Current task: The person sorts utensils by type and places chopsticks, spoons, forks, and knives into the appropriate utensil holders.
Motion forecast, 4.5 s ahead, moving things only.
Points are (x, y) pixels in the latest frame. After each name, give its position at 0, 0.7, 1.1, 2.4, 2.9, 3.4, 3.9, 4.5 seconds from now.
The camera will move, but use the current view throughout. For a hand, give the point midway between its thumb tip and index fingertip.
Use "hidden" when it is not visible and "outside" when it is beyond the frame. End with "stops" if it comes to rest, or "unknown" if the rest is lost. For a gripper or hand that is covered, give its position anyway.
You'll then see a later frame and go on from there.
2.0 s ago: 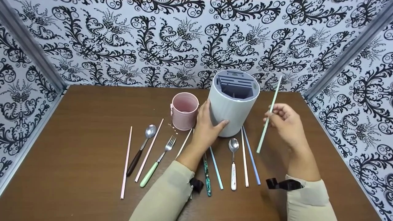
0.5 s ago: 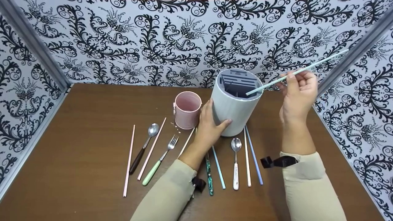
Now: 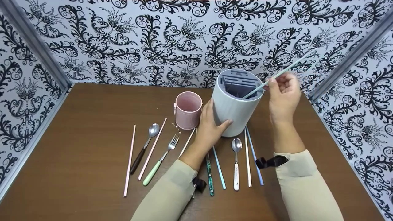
pale green chopstick: (274, 77) (262, 84) (256, 87) stops
right hand: (274, 78) (264, 84) (264, 83) (267, 104) (261, 113) (260, 116) (257, 126) (255, 135)

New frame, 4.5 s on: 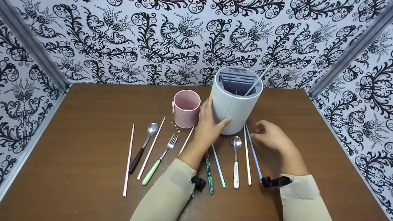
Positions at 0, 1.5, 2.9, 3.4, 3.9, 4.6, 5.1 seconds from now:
periwinkle blue chopstick: (254, 153) (254, 152) (258, 150) (258, 146) (260, 143) (266, 133) (268, 121)
right hand: (255, 132) (251, 144) (255, 140) (256, 136) (259, 133) (266, 125) (270, 114)

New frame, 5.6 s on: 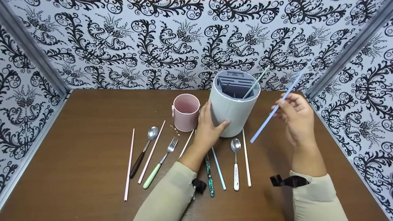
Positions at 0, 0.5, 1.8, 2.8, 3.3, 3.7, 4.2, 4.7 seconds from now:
periwinkle blue chopstick: (277, 107) (291, 84) (260, 84) (253, 87) stops
right hand: (280, 100) (297, 79) (263, 83) (260, 84) (261, 86) (264, 91) (262, 100) (258, 110)

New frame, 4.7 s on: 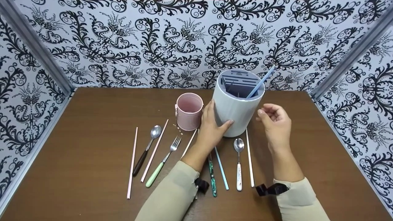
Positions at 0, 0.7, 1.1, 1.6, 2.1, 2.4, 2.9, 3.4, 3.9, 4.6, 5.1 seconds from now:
cream white chopstick: (249, 157) (249, 157) (249, 157) (249, 157) (249, 157) (249, 157) (250, 157) (255, 157) (256, 155) (257, 150) (257, 147)
right hand: (262, 110) (257, 116) (253, 122) (250, 130) (249, 139) (249, 142) (249, 144) (253, 146) (255, 147) (256, 140) (257, 134)

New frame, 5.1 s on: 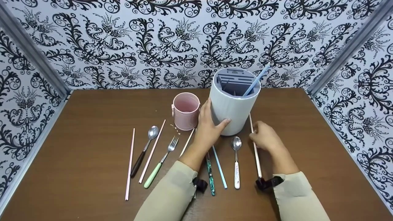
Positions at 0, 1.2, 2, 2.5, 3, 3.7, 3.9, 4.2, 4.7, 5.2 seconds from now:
cream white chopstick: (255, 145) (260, 128) (280, 99) (298, 77) (282, 77) (260, 81) (258, 82) (254, 85) stops
right hand: (255, 132) (264, 117) (287, 90) (306, 71) (287, 74) (262, 80) (261, 81) (260, 83) (263, 86) (263, 93)

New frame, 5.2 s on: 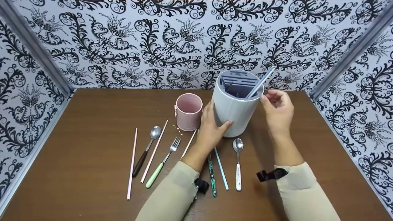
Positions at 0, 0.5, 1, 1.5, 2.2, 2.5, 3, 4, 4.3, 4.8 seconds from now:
right hand: (266, 96) (263, 106) (258, 116) (255, 123) (248, 131) (243, 138) (239, 151) (240, 165) (242, 165) (243, 162)

